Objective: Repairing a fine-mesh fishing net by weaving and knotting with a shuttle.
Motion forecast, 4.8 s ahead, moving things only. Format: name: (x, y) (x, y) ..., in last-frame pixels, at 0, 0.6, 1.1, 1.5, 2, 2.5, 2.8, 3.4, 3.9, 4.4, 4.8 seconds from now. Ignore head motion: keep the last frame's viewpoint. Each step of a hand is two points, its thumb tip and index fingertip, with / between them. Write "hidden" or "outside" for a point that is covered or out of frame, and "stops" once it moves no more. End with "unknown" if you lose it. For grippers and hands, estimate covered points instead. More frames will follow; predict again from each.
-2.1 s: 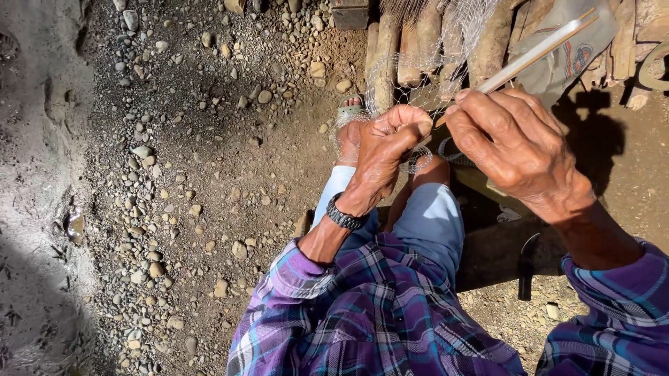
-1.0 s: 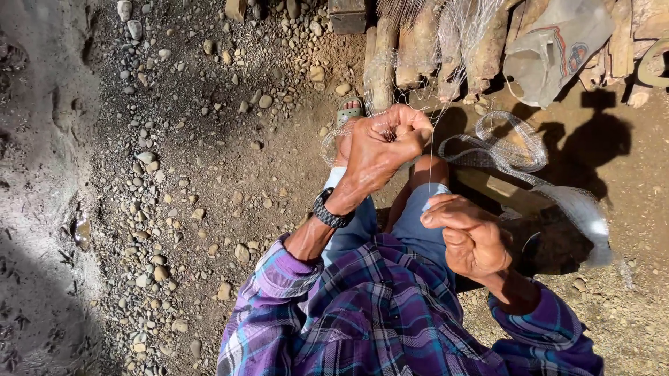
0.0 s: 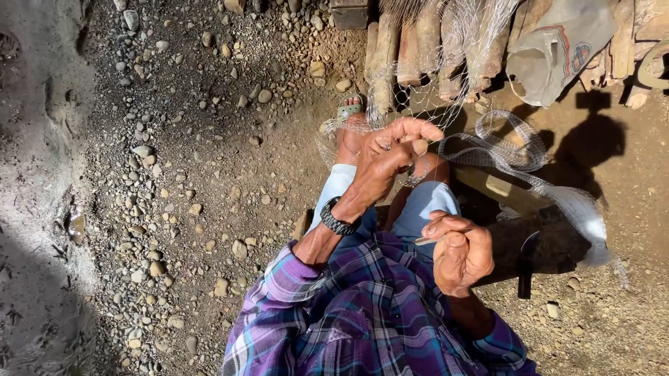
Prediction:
wooden netting shuttle with white line: (429, 240) (441, 235) (451, 230) (459, 227) (462, 186) (466, 119) (441, 120) (427, 166) (430, 207) (432, 237) (467, 198)
white fine-mesh fishing net: (423, 104) (432, 109) (427, 107) (420, 101) (438, 113) (412, 99) (414, 99) (411, 92) (422, 102) (415, 97) (415, 94)
left hand: (427, 143)/(437, 140) (445, 151)/(448, 141) (440, 142)/(443, 133) (417, 133)/(429, 124) (439, 162)/(441, 144) (417, 136)/(420, 133) (422, 134)/(422, 129) (417, 137)/(425, 132) (431, 141)/(433, 126) (431, 132)/(435, 123) (422, 120)/(428, 117)
right hand: (457, 235)/(445, 224) (417, 222)/(411, 213) (420, 211)/(411, 204) (485, 217)/(471, 209) (401, 251)/(391, 238) (478, 111)/(474, 112) (450, 120)/(442, 115) (433, 189)/(426, 187) (425, 230)/(418, 223) (442, 222)/(430, 212) (482, 201)/(467, 196)

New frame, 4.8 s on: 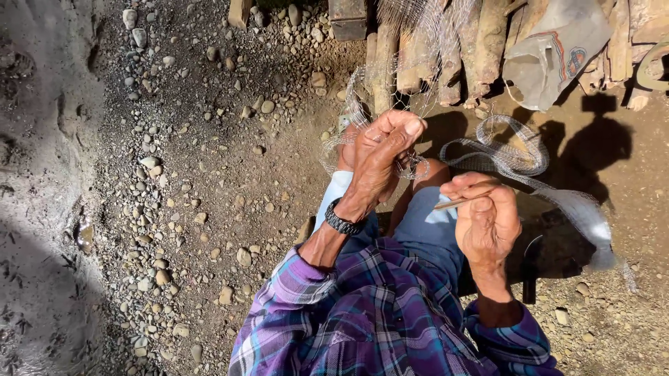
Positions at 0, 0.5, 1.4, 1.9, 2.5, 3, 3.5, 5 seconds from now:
wooden netting shuttle with white line: (462, 201) (431, 205) (569, 185) (432, 198) (431, 165) (508, 242) (607, 342) hidden
white fine-mesh fishing net: (408, 101) (397, 98) (393, 108) (407, 106) (415, 115) (398, 106) (404, 95) (393, 103)
left hand: (415, 126)/(421, 122) (424, 116)/(426, 118) (396, 122)/(411, 126) (408, 131)/(421, 129) (421, 146)/(429, 131) (407, 143)/(411, 130) (418, 124)/(418, 116) (403, 131)/(408, 119)
right hand: (477, 204)/(462, 199) (436, 216)/(429, 195) (604, 181)/(601, 174) (431, 184)/(437, 171) (440, 151)/(452, 134) unknown

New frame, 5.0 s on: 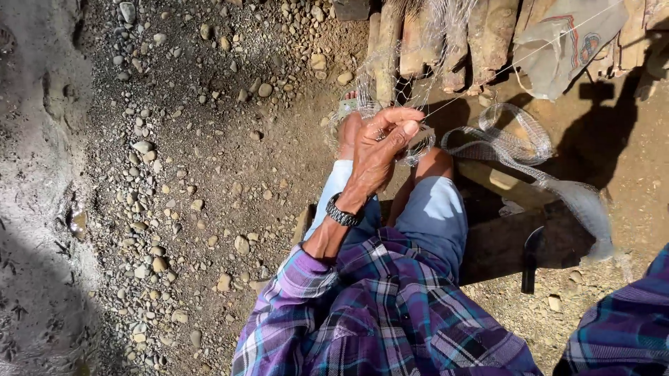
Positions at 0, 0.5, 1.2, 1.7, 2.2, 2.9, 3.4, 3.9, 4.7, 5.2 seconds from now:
wooden netting shuttle with white line: hidden hidden (602, 361) (323, 316) (433, 133) (440, 313) (524, 196) (586, 109) (463, 33) (513, 197)
white fine-mesh fishing net: (406, 96) (413, 101) (387, 92) (413, 109) (405, 106) (409, 99) (409, 94) (360, 91) (376, 95) (371, 97)
left hand: (414, 126)/(421, 114) (424, 133)/(424, 123) (386, 112)/(391, 106) (415, 141)/(418, 140) (393, 124)/(406, 131) (415, 127)/(427, 112) (421, 126)/(423, 113) (360, 117)/(369, 105) (372, 120)/(384, 119) (383, 127)/(384, 126)

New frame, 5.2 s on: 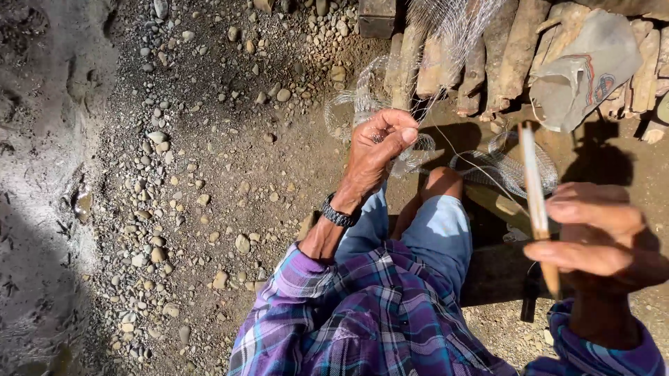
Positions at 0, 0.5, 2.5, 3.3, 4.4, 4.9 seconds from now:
wooden netting shuttle with white line: (537, 207) hidden (621, 32) (445, 117) (503, 90) (458, 209)
white fine-mesh fishing net: (406, 102) (433, 112) (428, 105) (409, 100) (406, 96) (421, 93)
left hand: (414, 132)/(414, 131) (435, 142)/(446, 141) (425, 133)/(430, 131) (423, 128)/(423, 122) (423, 122)/(425, 119) (435, 125)/(440, 119)
right hand: (536, 240)/(541, 246) (623, 303)/(609, 297) (592, 50)/(591, 37) (452, 113)/(445, 101) (463, 97)/(451, 96) (450, 119)/(443, 110)

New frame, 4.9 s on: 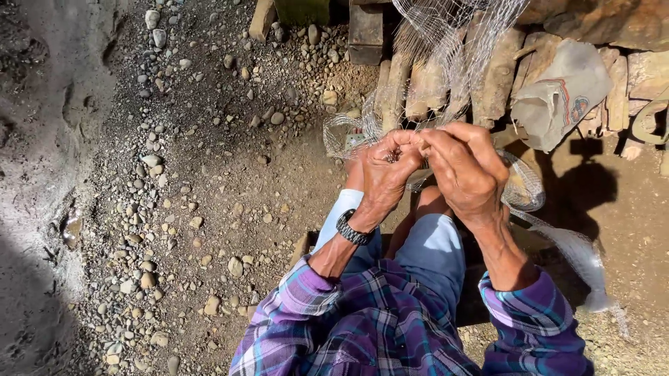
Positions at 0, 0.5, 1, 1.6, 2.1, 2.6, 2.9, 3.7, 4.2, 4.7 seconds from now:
wooden netting shuttle with white line: (447, 230) (420, 314) (424, 295) (397, 267) (424, 258) hidden hidden (462, 143) (453, 128) (438, 282)
white fine-mesh fishing net: (408, 120) (407, 119) (417, 130) (420, 135) (410, 128) (417, 135) (414, 135) (409, 125) (405, 127) (400, 116)
left hand: (422, 150)/(427, 144) (417, 147)/(426, 144) (425, 156)/(429, 149) (429, 161)/(432, 156) (412, 144)/(416, 140) (430, 164)/(430, 152) (420, 166)/(421, 159) (419, 153)/(421, 154) (422, 155)/(423, 148) (415, 145)/(417, 136)
right hand: (435, 145)/(428, 136) (418, 282)/(400, 276) (417, 265)/(404, 262) (393, 254)/(383, 249) (430, 263)/(421, 254) (451, 279)/(447, 261) (385, 322)/(381, 291) (475, 130)/(477, 130) (441, 143)/(434, 126) (431, 296)/(428, 300)

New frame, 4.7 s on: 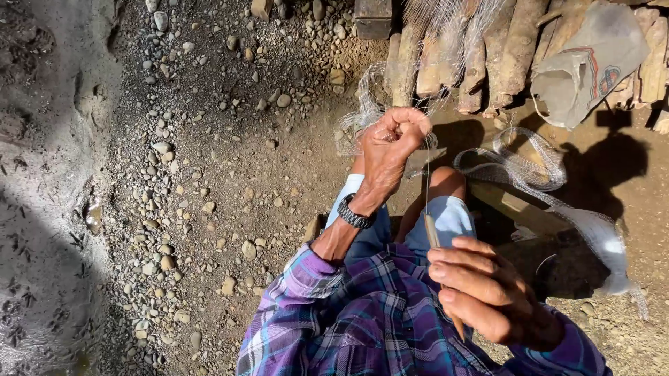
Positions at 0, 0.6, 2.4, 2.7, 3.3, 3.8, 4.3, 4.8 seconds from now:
wooden netting shuttle with white line: (444, 277) hidden (598, 354) (501, 192) (470, 169) (455, 158) (453, 170) (447, 183)
white fine-mesh fishing net: (406, 100) (429, 111) (418, 113) (422, 125) (416, 124) (418, 133) stops
left hand: (422, 131)/(424, 121) (436, 140)/(442, 132) (435, 149)/(432, 131) (428, 144)/(432, 136) (413, 136)/(418, 131) (408, 145)/(415, 142) (405, 140)/(408, 135) (396, 133)/(401, 130)
right hand: (437, 290)/(433, 296) (444, 211)/(442, 202) outside (494, 176)/(487, 166) (446, 161)/(444, 150) (431, 163)/(429, 148) (427, 164)/(428, 155) (424, 174)/(426, 167)

